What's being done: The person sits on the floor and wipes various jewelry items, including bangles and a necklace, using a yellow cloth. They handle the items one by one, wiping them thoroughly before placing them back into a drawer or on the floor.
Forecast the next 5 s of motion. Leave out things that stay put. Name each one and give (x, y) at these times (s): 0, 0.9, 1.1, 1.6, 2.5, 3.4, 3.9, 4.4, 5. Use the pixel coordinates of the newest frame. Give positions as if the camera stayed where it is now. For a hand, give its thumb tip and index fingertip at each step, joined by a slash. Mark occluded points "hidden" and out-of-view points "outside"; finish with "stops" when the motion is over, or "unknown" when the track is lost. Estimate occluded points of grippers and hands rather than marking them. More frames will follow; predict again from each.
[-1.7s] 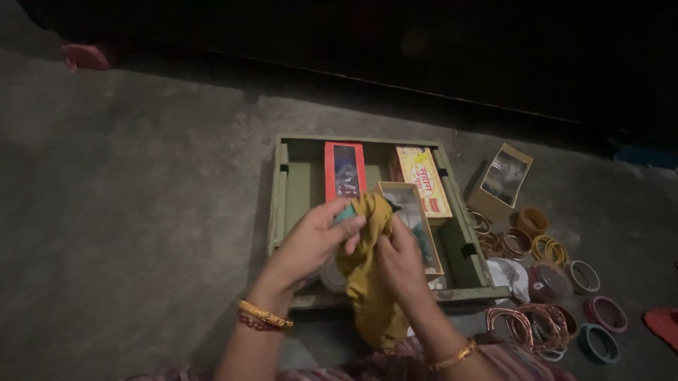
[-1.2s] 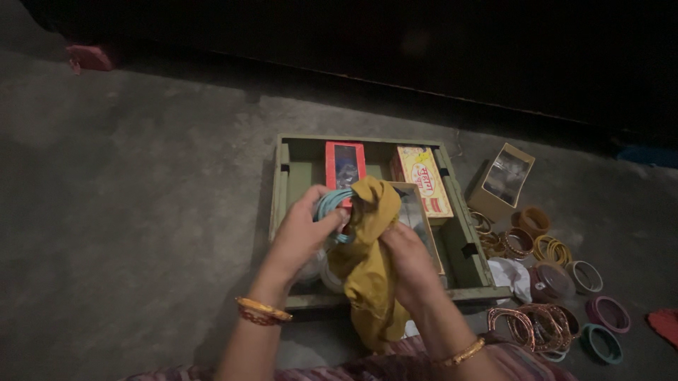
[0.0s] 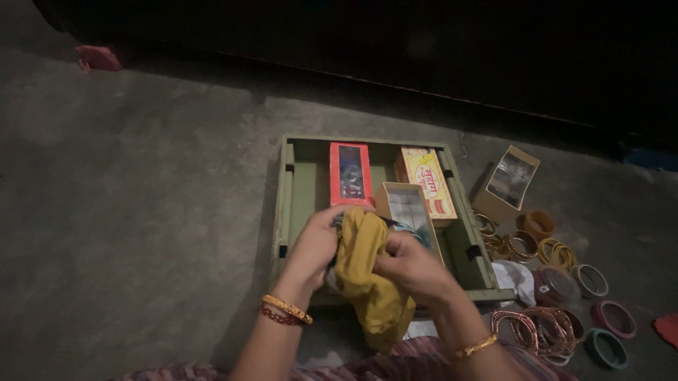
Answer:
yellow cloth: (371, 275) (394, 255) (383, 265) (380, 308) (372, 297) stops
bunch of teal bangles: (338, 222) (335, 222) (334, 228) (327, 232) (342, 234) (374, 241) (372, 240) (369, 233) (361, 226)
left hand: (353, 225)/(371, 209) (331, 193)/(349, 187) (345, 196)/(361, 190) (333, 203)/(352, 191) (334, 213)/(350, 199) (363, 218)/(382, 226) (370, 225)/(383, 240) (370, 227)/(381, 226) (362, 218)/(373, 213)
right hand: (363, 258)/(352, 254) (423, 207)/(406, 196) (392, 236)/(391, 203) (368, 285)/(358, 269) (330, 273)/(361, 197) (375, 237)/(373, 219) (369, 244)/(360, 206) (392, 226)/(380, 197) (359, 257)/(361, 195)

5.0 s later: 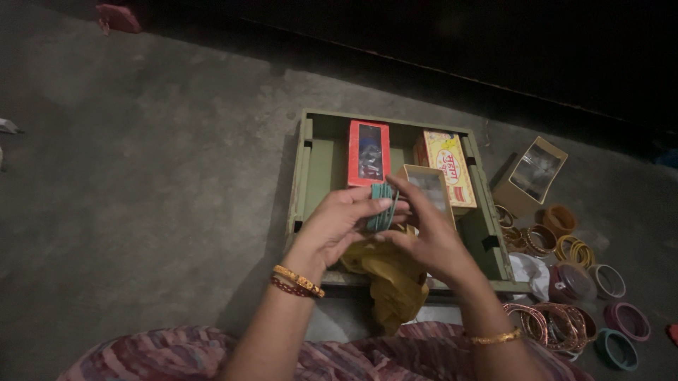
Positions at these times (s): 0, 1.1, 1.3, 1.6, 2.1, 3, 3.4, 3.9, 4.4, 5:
bunch of teal bangles: (382, 207) (398, 197) (393, 197) (391, 203) (391, 203) (395, 200) (390, 207) (384, 212) stops
left hand: (385, 199)/(395, 195) (392, 204)/(405, 210) (393, 212)/(396, 209) (391, 207)/(402, 200) (390, 208)/(400, 201) (395, 202)/(403, 201) (392, 206)/(402, 203) (383, 200)/(395, 203) (388, 203)/(403, 208) (391, 209)/(404, 207)
right hand: (378, 239)/(385, 176) (389, 223)/(402, 176) (391, 227)/(398, 174) (383, 234)/(394, 174) (384, 234)/(392, 178) (390, 233)/(399, 177) (390, 241)/(398, 183) (384, 244)/(390, 186) (377, 245)/(382, 181) (379, 246)/(383, 183)

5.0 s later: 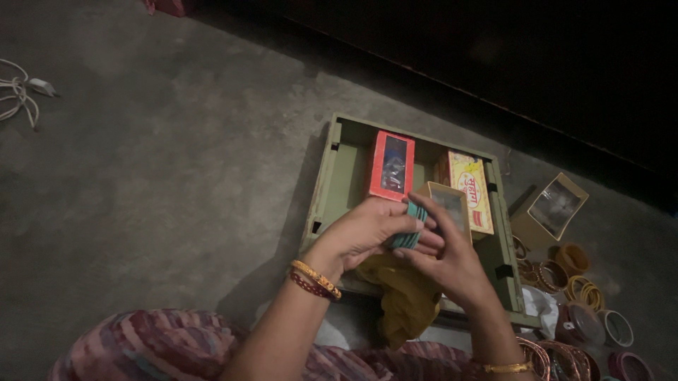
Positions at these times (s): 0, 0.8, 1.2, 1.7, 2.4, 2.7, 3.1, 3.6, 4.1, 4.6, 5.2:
yellow cloth: (406, 296) (406, 296) (406, 296) (406, 296) (406, 296) (406, 296) (406, 296) (406, 296) (406, 296) (416, 287) (419, 288)
bunch of teal bangles: (410, 226) (413, 219) (414, 221) (416, 226) (422, 227) (437, 228) (442, 255) (429, 227) (393, 206) (378, 207) (379, 203)
left hand: (418, 223)/(429, 222) (420, 216)/(434, 214) (425, 220)/(438, 219) (428, 224)/(436, 229) (433, 231)/(444, 236) (427, 219)/(427, 216) (444, 291)/(466, 219) (432, 261)/(445, 204) (416, 219)/(401, 189) (395, 204)/(387, 186) (393, 192)/(394, 190)
right hand: (399, 258)/(411, 195) (407, 253)/(421, 194) (406, 254)/(416, 193) (401, 255)/(415, 199) (403, 257)/(411, 205) (424, 230)/(424, 220) (446, 230)/(416, 235) (459, 234)/(417, 224) (408, 275)/(408, 235) (409, 263)/(405, 242) (387, 252)/(397, 227)

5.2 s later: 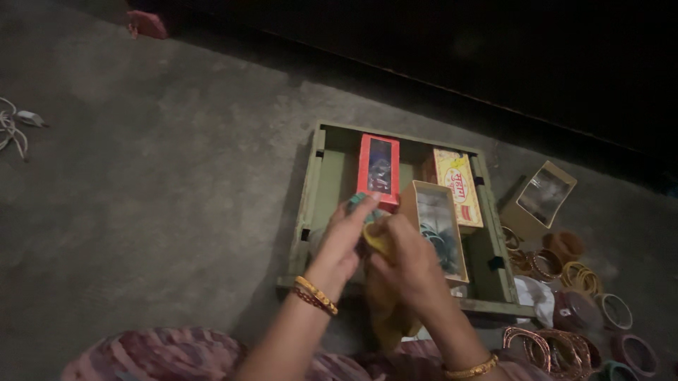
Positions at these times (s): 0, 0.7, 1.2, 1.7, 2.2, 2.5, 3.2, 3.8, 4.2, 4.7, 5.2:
yellow cloth: (385, 291) (390, 296) (397, 286) (400, 283) (398, 276) (409, 268) (404, 287) (399, 285) (401, 287) (396, 280) (397, 282)
bunch of teal bangles: (362, 207) (365, 213) (360, 204) (359, 200) (357, 202) (368, 212) (369, 238) (368, 212) (383, 212) (375, 209) (376, 215)
left hand: (374, 195)/(377, 194) (369, 190)/(377, 191) (376, 197)/(377, 195) (375, 192)/(383, 194) (369, 192)/(378, 194) (371, 195)/(379, 197) (382, 207)/(394, 211) (380, 207)/(384, 203) (397, 215)/(394, 197) (385, 208)/(383, 198) (386, 212)/(388, 207)
right hand: (373, 255)/(381, 230) (380, 265)/(380, 237) (382, 250)/(391, 220) (384, 254)/(391, 223) (386, 248)/(402, 214) (418, 217)/(412, 202) (382, 263)/(379, 249) (370, 251)/(371, 234) (386, 242)/(384, 229) (382, 239)/(383, 232) (384, 247)/(388, 242)

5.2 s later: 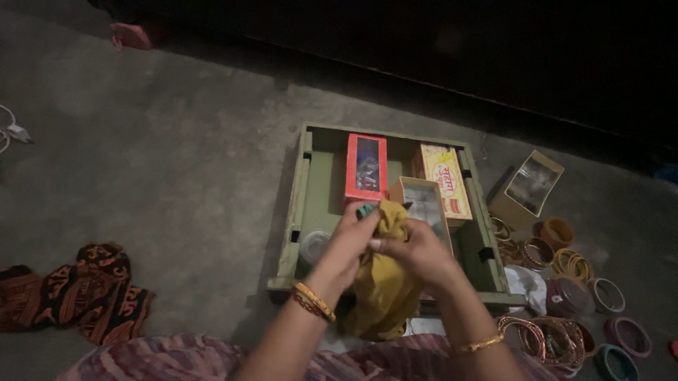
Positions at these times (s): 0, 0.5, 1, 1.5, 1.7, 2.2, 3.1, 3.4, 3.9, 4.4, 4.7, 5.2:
yellow cloth: (382, 275) (384, 277) (381, 279) (378, 280) (380, 276) (380, 278) (379, 285) (377, 274) (409, 250) (385, 269) (372, 273) (403, 290)
bunch of teal bangles: (366, 213) (362, 212) (364, 209) (366, 206) (367, 205) (364, 208) (355, 225) (350, 232) (350, 222) (354, 232) (366, 236) (392, 245)
left hand: (375, 209)/(378, 204) (371, 209)/(378, 206) (368, 202)/(380, 208) (366, 201)/(371, 204) (376, 207)/(381, 198) (374, 208)/(381, 204) (362, 204)/(374, 208) (358, 197)/(371, 198) (344, 194)/(361, 201) (354, 194)/(372, 192) (361, 197)/(369, 200) (413, 257)/(408, 231)
right hand: (375, 244)/(379, 238) (374, 253)/(374, 240) (377, 254)/(371, 242) (374, 257)/(371, 242) (374, 236)/(371, 226) (369, 245)/(366, 232) (378, 264)/(367, 242) (375, 254)/(364, 243) (437, 204)/(437, 209) (398, 239)/(391, 212) (366, 247)/(365, 224) (437, 214)/(406, 221)

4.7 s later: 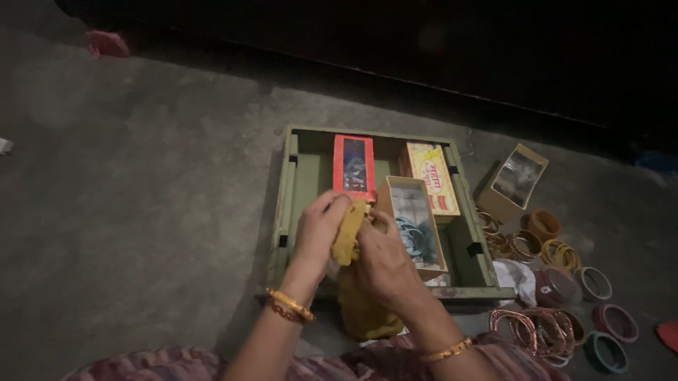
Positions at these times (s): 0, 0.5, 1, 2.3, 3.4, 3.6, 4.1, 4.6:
yellow cloth: (358, 275) (390, 290) (381, 241) (361, 251) (358, 253) (368, 234) (397, 286) (366, 291)
bunch of teal bangles: (351, 238) (375, 245) (353, 230) (340, 229) hidden hidden (383, 242) hidden
left hand: (345, 199)/(353, 202) (397, 256)/(390, 231) (366, 222)/(372, 222) (346, 201)/(347, 197) (343, 211)/(351, 215) (346, 207)/(354, 208) (400, 239)/(388, 217) (340, 214)/(346, 211)
right hand: (352, 249)/(349, 227) (420, 212)/(390, 221) (381, 237)/(366, 247) (347, 255)/(348, 247) (346, 253)/(347, 247) (351, 240)/(351, 242) (401, 215)/(387, 223) (354, 271)/(356, 252)

